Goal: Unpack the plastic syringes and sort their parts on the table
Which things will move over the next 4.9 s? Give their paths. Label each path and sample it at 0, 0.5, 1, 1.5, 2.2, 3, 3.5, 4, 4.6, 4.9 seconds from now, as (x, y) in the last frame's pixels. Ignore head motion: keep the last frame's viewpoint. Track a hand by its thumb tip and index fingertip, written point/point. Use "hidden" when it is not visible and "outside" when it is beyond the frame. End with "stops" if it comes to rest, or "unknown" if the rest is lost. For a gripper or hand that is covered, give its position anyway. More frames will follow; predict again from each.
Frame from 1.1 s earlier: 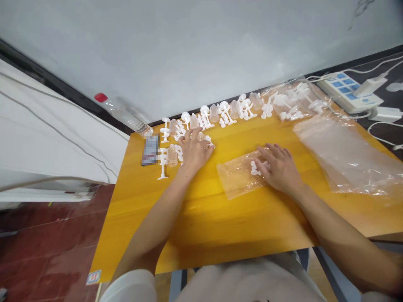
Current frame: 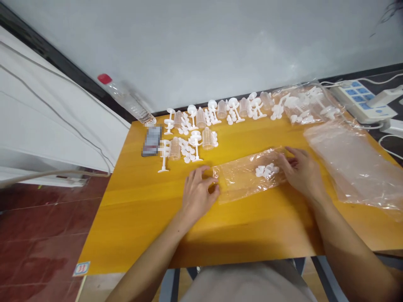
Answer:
clear plastic bag: (249, 175) (253, 170) (257, 171) (256, 164) (266, 162) (255, 164) (258, 163) (257, 164) (259, 165) (261, 164)
small white nozzle: hidden hidden hidden hidden (245, 163) (221, 147) stops
small white nozzle: hidden hidden hidden hidden hidden (238, 169) (238, 169) (213, 150) (222, 137) (222, 137)
left hand: (217, 185)/(219, 183) (235, 191)/(235, 187) (237, 189)/(241, 182) (237, 182)/(248, 177) (243, 168)/(243, 162) (219, 149)/(220, 148) (230, 169)/(233, 168) (219, 153)/(220, 150) (219, 141)/(224, 139) (233, 173)/(236, 174)
right hand: (279, 157)/(283, 149) (284, 154)/(289, 145) (281, 156)/(288, 144) (264, 165)/(259, 158) (253, 166)/(250, 159) (252, 165)/(250, 155) (251, 166)/(251, 156) (250, 167)/(251, 156) (251, 166)/(251, 156) (251, 168)/(248, 156)

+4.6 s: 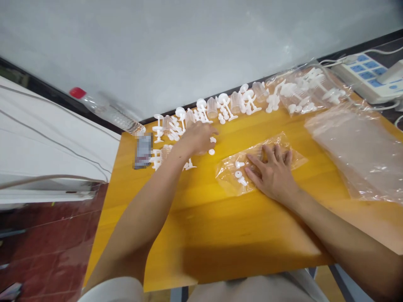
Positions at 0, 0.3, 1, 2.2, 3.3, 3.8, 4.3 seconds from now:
clear plastic bag: (257, 166) (258, 166) (257, 166) (263, 170) (255, 180) (255, 180) (252, 184)
small white nozzle: (239, 164) (239, 164) (214, 146) hidden hidden hidden hidden
small white nozzle: hidden hidden (240, 183) (240, 183) (217, 150) (220, 150) (216, 149)
left hand: (211, 145)/(216, 141) (228, 179)/(233, 180) (216, 143)/(214, 142) (224, 165)/(224, 164) (215, 150)/(222, 147) (214, 160)/(213, 157) (217, 183)/(210, 183)
right hand: (248, 169)/(248, 156) (248, 170)/(244, 157) (248, 169)/(245, 160) (249, 177)/(247, 164) (241, 188)/(244, 166) (219, 153)/(221, 154) (242, 165)/(241, 154)

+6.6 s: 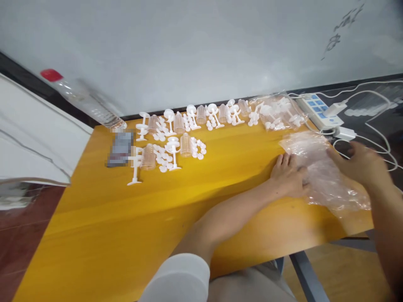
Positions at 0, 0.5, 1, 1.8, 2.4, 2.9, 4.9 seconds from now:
clear plastic bag: (324, 172) (304, 169) (318, 169) stops
clear plastic bag: (277, 112) (275, 109) (299, 73) (213, 184) (215, 184) (214, 191) (204, 201)
white syringe plunger: hidden hidden (300, 87) (207, 179) (214, 177) (211, 184) (184, 198)
clear syringe barrel: hidden hidden (298, 67) (223, 179) (230, 178) (228, 183) (221, 189)
white syringe tip nozzle: hidden hidden (295, 47) (240, 178) hidden hidden (238, 181)
left hand: (312, 185)/(304, 168) (313, 190)/(309, 170) (270, 190)/(265, 158) (182, 195)/(180, 197) (190, 187)/(195, 177) (203, 194)/(203, 193) (152, 198)/(141, 222)
right hand: (324, 150)/(339, 143) (261, 125)/(279, 115) (295, 92)/(301, 83) (240, 180)/(244, 162) (231, 184)/(226, 169) (229, 190)/(221, 171) (232, 187)/(227, 167)

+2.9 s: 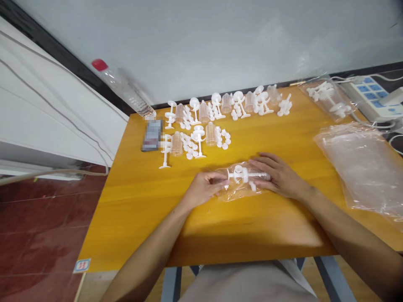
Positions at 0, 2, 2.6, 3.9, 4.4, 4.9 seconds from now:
clear plastic bag: (241, 181) (233, 190) (236, 195) (245, 179) (248, 190) (248, 190)
white syringe plunger: (237, 174) (213, 185) (215, 187) (111, 196) (209, 175) (220, 169)
clear syringe barrel: (256, 174) (250, 180) (252, 183) (175, 180) (250, 188) (255, 182)
white syringe tip nozzle: hidden (270, 174) hidden (202, 173) (273, 194) (272, 189)
left hand: (230, 184)/(228, 183) (186, 181)/(177, 202) (186, 182)/(175, 203) (77, 200)/(54, 228) (182, 163)/(174, 178) (201, 158)/(193, 171)
right hand: (255, 183)/(248, 162) (260, 179)/(257, 158) (262, 176)/(258, 159) (255, 176)/(250, 165) (231, 168)/(220, 167) (229, 157)/(232, 165)

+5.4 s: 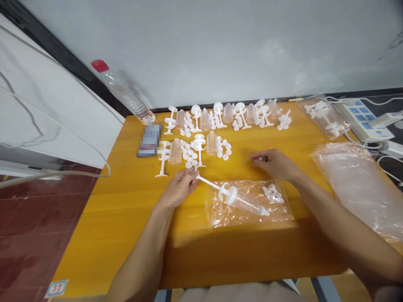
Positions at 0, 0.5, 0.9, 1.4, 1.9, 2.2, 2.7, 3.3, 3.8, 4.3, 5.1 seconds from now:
white syringe plunger: (214, 185) (204, 188) (201, 185) (210, 164) (211, 182) (205, 185) (205, 188) (199, 184) (193, 177) (194, 173) (215, 170)
clear syringe barrel: (248, 204) (239, 212) (236, 206) (244, 171) (238, 182) (236, 180) (236, 184) (225, 181) (208, 170) (206, 165) (257, 149)
white syringe tip nozzle: (265, 212) (260, 224) (259, 218) (261, 167) (259, 173) (254, 167) (257, 174) (248, 170) (252, 138) (248, 136) hidden
left hand: (200, 174)/(191, 184) (190, 172)/(179, 183) (186, 169)/(176, 181) (212, 179)/(209, 168) (224, 186)/(222, 174) (223, 193)/(221, 175) (220, 196)/(219, 179) (213, 192)/(210, 176) (198, 168)/(200, 166) (205, 173)/(202, 163) (219, 150)/(210, 159)

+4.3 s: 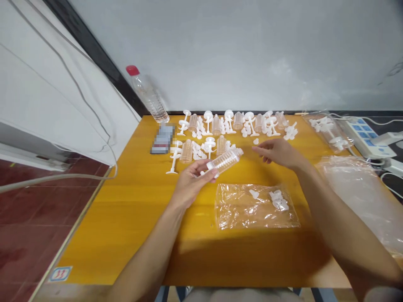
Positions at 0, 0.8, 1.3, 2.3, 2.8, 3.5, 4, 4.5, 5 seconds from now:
white syringe plunger: (207, 170) (229, 170) (245, 149) (245, 151) (241, 150) (241, 154) (242, 152) stops
clear syringe barrel: (225, 160) (259, 149) (255, 149) (252, 147) stops
left hand: (218, 170)/(213, 162) (232, 150)/(222, 159) (250, 135)/(240, 140) (246, 132)/(239, 135) (235, 136)/(235, 133) (241, 138)/(243, 133) (242, 138)/(245, 134) (236, 143)/(234, 143) (222, 206)/(222, 208)
right hand: (251, 150)/(255, 153) (254, 144)/(263, 150) (252, 140)/(262, 147) (253, 136)/(255, 144) (251, 139)/(258, 149) (251, 140)/(264, 147) (251, 141)/(264, 148) unknown

